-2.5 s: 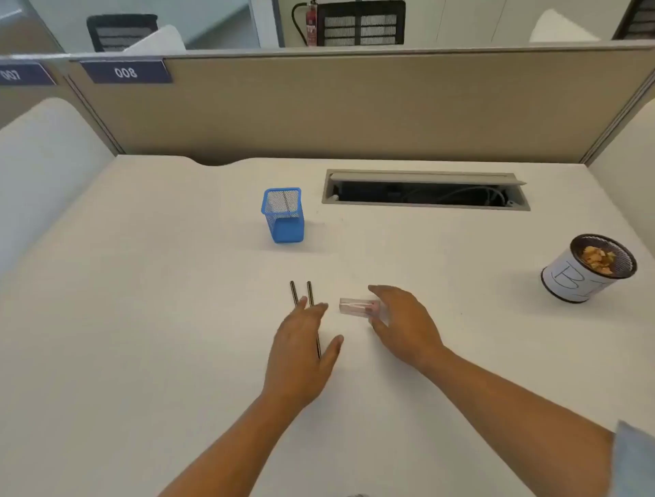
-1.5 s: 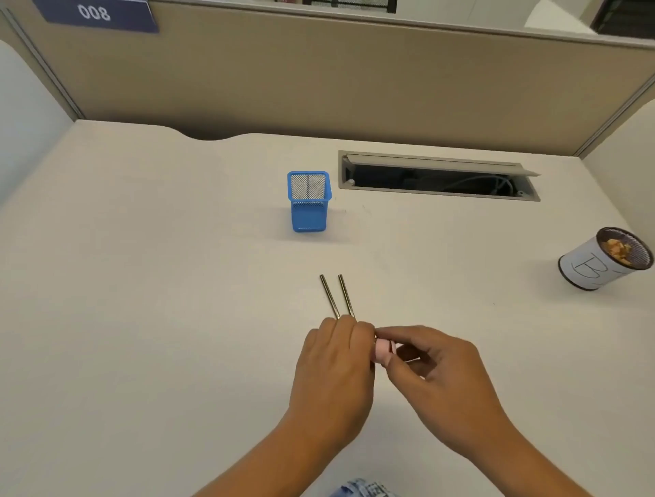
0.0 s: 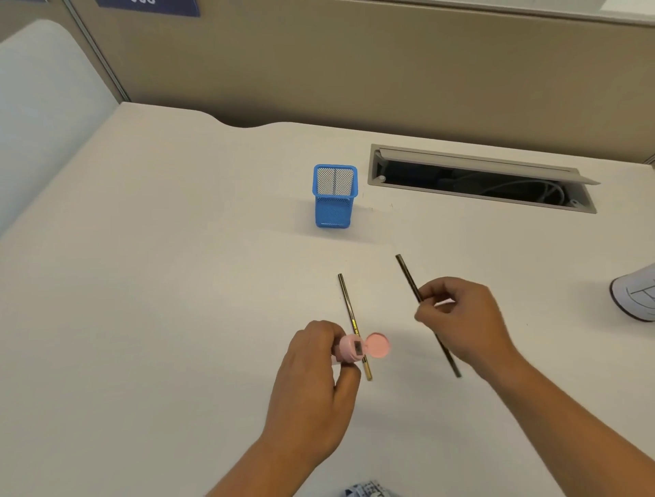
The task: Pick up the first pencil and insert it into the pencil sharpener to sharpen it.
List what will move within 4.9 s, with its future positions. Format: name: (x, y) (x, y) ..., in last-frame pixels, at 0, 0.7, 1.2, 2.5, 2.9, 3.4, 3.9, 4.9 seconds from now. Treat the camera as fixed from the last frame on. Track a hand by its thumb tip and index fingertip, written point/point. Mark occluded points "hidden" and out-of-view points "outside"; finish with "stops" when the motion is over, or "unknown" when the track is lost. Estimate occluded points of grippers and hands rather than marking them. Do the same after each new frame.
pink and clear pencil sharpener: (351, 348) (382, 393) (398, 417) (421, 439) (417, 420) (408, 400) (406, 415) (412, 400)
black and gold striped pencil: (428, 315) (476, 418) (490, 427) (523, 434) (515, 439) (528, 384) (527, 430) (513, 409)
left hand: (348, 360)/(354, 355) (384, 400)/(394, 384) (409, 436)/(415, 391) (454, 467)/(443, 432) (444, 439)/(438, 414) (443, 426)/(438, 396) (436, 435)/(429, 410) (442, 416)/(438, 396)
right hand: (422, 311)/(420, 304) (488, 441)/(473, 438) (520, 438)/(507, 423) (547, 443)/(568, 444) (532, 461)/(529, 436) (571, 372)/(569, 364) (549, 462)/(543, 434) (523, 408)/(537, 398)

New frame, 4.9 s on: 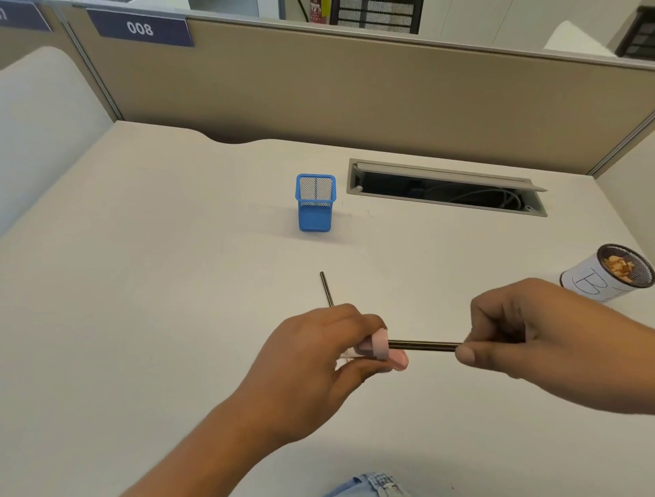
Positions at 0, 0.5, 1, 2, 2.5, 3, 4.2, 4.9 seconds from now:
pink and clear pencil sharpener: (372, 345) (375, 342) (370, 335) (369, 323) (367, 324) (370, 329) (371, 330) (361, 334)
black and gold striped pencil: (450, 347) (451, 337) (453, 332) (454, 307) (457, 300) (460, 298) (446, 322) (459, 317)
left hand: (395, 353)/(394, 342) (398, 350)/(395, 339) (390, 340)/(390, 319) (391, 334)/(392, 315) (391, 338)/(393, 321) (393, 343)/(395, 322) (393, 339)/(394, 320) (382, 341)/(390, 317)
right hand: (455, 342)/(469, 338) (467, 331)/(471, 327) (458, 319)/(466, 326) (458, 313)/(479, 317) (468, 296)/(485, 286) (476, 296)/(486, 291) (438, 321)/(476, 333) (479, 311)/(484, 311)

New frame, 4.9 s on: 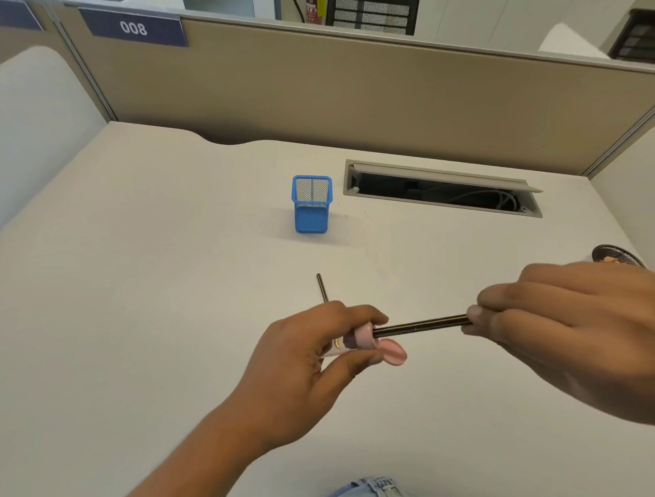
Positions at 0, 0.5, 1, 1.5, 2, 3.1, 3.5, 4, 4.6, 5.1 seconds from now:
pink and clear pencil sharpener: (358, 338) (375, 342) (374, 341) (380, 333) (377, 325) (369, 343) (380, 348) (367, 336) (348, 337) (369, 339)
black and gold striped pencil: (456, 321) (448, 322) (459, 330) (450, 330) (453, 303) (435, 336) (430, 347) (422, 325) (432, 325) (424, 331)
left hand: (379, 345)/(387, 321) (398, 354)/(401, 337) (395, 350)/(396, 327) (397, 337)/(402, 314) (402, 337)/(405, 330) (388, 352)/(395, 324) (393, 339)/(393, 325) (379, 340)/(387, 320) (361, 341)/(365, 318) (388, 347)/(391, 316)
right hand: (476, 315)/(482, 314) (464, 313)/(476, 313) (453, 342)/(442, 314) (446, 313)/(473, 322) (466, 292)/(483, 288) (440, 338)/(473, 353) (433, 338)/(464, 366) (427, 326)/(446, 333) (449, 313)/(445, 328) (439, 329)/(448, 338)

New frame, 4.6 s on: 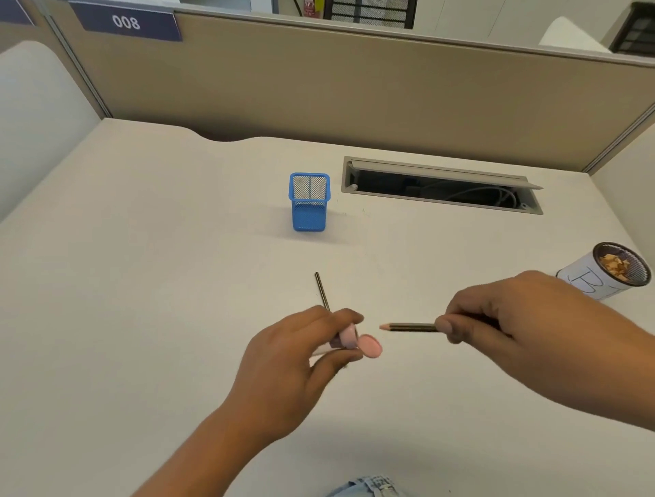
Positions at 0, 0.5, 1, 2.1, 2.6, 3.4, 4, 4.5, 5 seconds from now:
pink and clear pencil sharpener: (345, 339) (367, 341) (352, 344) (358, 340) (369, 339) (375, 351) (368, 342) (367, 335) (378, 349)
black and gold striped pencil: (431, 328) (423, 334) (439, 321) (448, 332) (447, 327) (434, 354) (420, 338) (421, 325) (453, 344)
left hand: (358, 343)/(362, 319) (386, 349)/(389, 318) (377, 339)/(373, 337) (393, 356)/(376, 329) (395, 343)/(380, 359) (405, 365)/(390, 357) (398, 353)/(388, 357) (394, 343)/(379, 350) (409, 362)/(394, 363)
right hand: (449, 316)/(445, 330) (438, 332)/(447, 340) (460, 316)/(457, 314) (464, 333)/(482, 336) (459, 334)/(481, 334) (430, 341)/(473, 356) (420, 332)/(453, 343) (428, 322)/(450, 325) (430, 359)/(436, 329)

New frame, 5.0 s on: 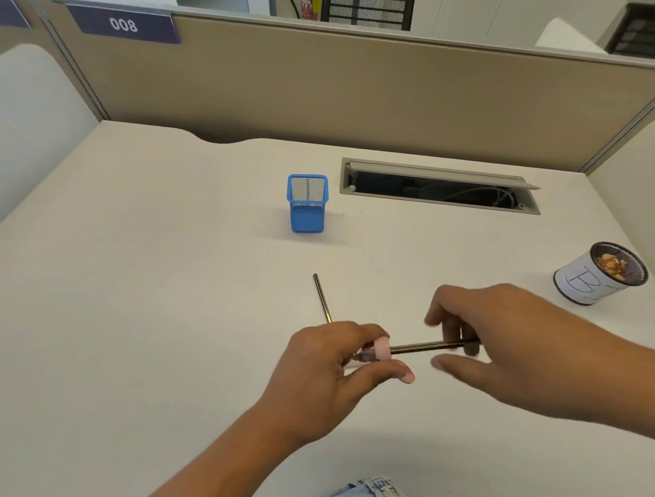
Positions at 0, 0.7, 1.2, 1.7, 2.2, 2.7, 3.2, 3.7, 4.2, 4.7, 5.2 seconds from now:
pink and clear pencil sharpener: (376, 350) (377, 344) (368, 341) (367, 340) (379, 358) (370, 346) (371, 346) (374, 349) (356, 330) (328, 303) (344, 342)
black and gold striped pencil: (450, 344) (433, 338) (420, 329) (427, 322) (418, 356) (425, 332) (408, 340) (412, 342) (414, 328) (412, 300) (388, 298)
left hand: (407, 363)/(391, 364) (400, 345)/(394, 337) (392, 342)/(391, 329) (393, 344)/(392, 339) (402, 364)/(397, 355) (394, 350)/(395, 348) (387, 349)/(382, 331) (387, 348)/(383, 333) (369, 330)/(366, 313) (342, 310)/(338, 289) (354, 352)/(350, 330)
right hand: (427, 359)/(433, 330) (431, 323)/(453, 326) (425, 328)/(451, 331) (445, 305)/(455, 311) (417, 347)/(449, 356) (433, 335)/(464, 345) (410, 333)/(439, 343) (415, 332)/(443, 360) (422, 327)/(436, 350) (416, 308)/(418, 325) (390, 308)/(389, 306)

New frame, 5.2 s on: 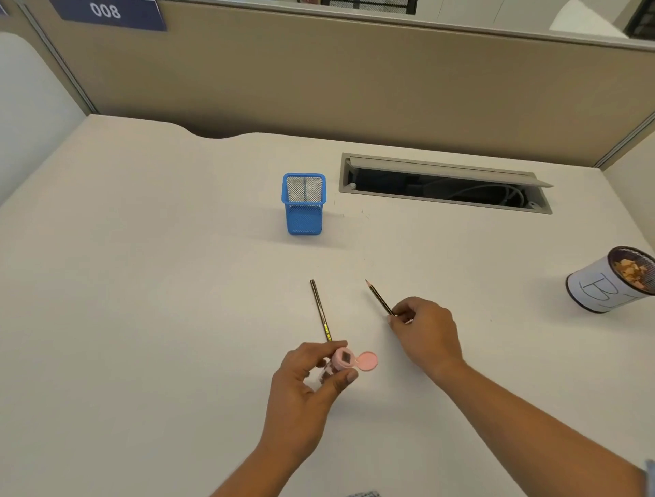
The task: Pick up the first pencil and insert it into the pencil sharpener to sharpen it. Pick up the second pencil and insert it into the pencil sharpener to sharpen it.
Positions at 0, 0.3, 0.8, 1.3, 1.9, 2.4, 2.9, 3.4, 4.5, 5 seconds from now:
pink and clear pencil sharpener: (342, 361) (343, 364) (330, 352) (309, 354) (327, 347) (347, 384) (348, 382) (353, 381) (363, 389) (360, 378)
black and gold striped pencil: (389, 310) (389, 308) (394, 327) stops
black and gold striped pencil: (325, 326) (325, 326) (325, 326) (338, 324) (426, 345) (447, 379) (459, 376) (462, 387) (461, 400) (467, 379)
left hand: (352, 371)/(347, 347) (353, 372)/(346, 348) (341, 358)/(336, 338) (319, 359)/(318, 339) (342, 355)/(340, 332) (368, 397)/(371, 367) (370, 398)/(372, 377) (372, 397)/(369, 369) (393, 408)/(384, 380) (387, 398)/(381, 377)
right hand: (392, 317)/(391, 316) (389, 313)/(388, 312) (359, 309)/(357, 309) (339, 326)/(340, 322) (439, 344)/(421, 344) (470, 379)/(441, 365) (474, 367)/(484, 360) (482, 389)/(489, 393) (458, 376)/(501, 399) (470, 373)/(488, 380)

